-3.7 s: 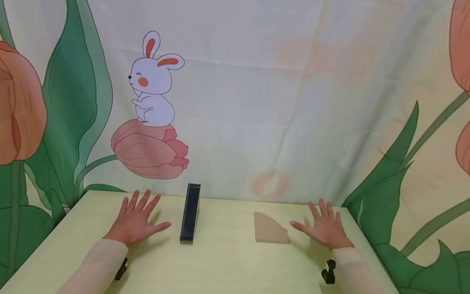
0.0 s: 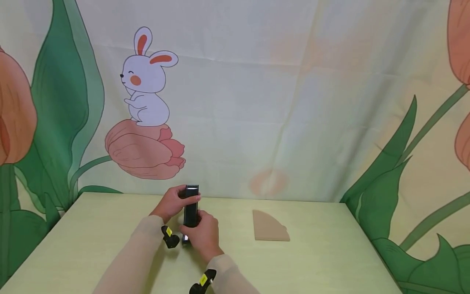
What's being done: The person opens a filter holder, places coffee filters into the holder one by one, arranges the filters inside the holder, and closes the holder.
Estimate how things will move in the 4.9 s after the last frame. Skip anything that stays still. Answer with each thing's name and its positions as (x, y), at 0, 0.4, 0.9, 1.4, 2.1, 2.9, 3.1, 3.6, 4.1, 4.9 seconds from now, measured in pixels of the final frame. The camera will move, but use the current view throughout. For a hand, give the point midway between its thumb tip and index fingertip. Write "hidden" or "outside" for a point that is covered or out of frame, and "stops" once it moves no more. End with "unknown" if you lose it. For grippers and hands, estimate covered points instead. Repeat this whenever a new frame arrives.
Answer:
black filter holder with translucent lid: (191, 214) (195, 218) (203, 226) (211, 236) (218, 246) (215, 254) (215, 256) (213, 257) (213, 257) (213, 261)
left hand: (198, 189) (199, 192) (202, 201) (207, 213) (210, 234) (210, 244) stops
right hand: (186, 212) (191, 216) (202, 224) (209, 231) (216, 240) (215, 248) (214, 249) (212, 250) (209, 245) (199, 233)

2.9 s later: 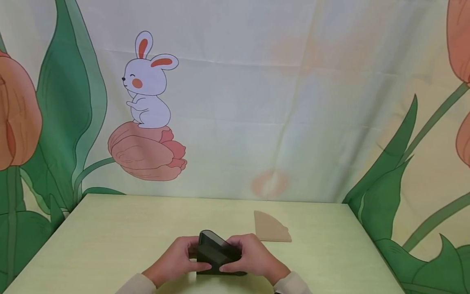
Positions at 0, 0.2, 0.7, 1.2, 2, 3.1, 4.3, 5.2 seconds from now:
right hand: (216, 248) (215, 250) (213, 251) (210, 245) (200, 233) (251, 228) (263, 235) (267, 221)

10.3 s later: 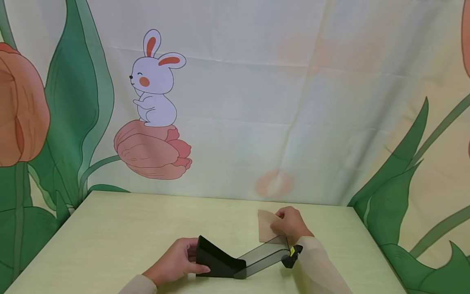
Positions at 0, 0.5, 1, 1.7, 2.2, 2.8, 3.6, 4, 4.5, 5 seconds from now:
brown paper coffee filter: (271, 227) (274, 224) (274, 220) (259, 222) (245, 227) (228, 241) (221, 253) (221, 254) (218, 255) (216, 255)
right hand: (264, 215) (265, 211) (267, 209) (255, 211) (244, 215) (227, 227) (220, 239) (219, 244) (218, 249) (217, 252)

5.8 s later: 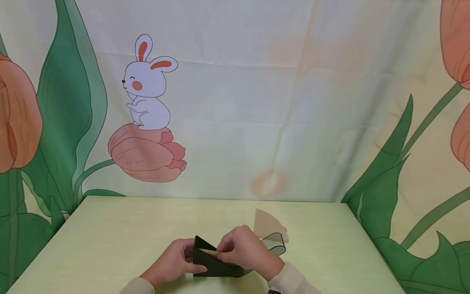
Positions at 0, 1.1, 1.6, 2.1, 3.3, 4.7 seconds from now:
right hand: (214, 245) (215, 243) (226, 223) (249, 200) (260, 216) (263, 213)

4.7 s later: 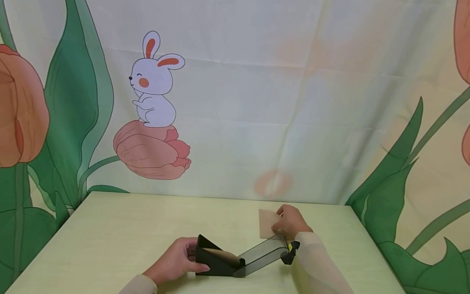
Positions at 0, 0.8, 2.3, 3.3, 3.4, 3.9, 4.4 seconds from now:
brown paper coffee filter: (272, 225) (272, 223) (276, 218) (252, 219) (249, 220) (239, 227) (231, 234)
right hand: (266, 214) (265, 215) (270, 208) (250, 211) (248, 213) (240, 219) (229, 224)

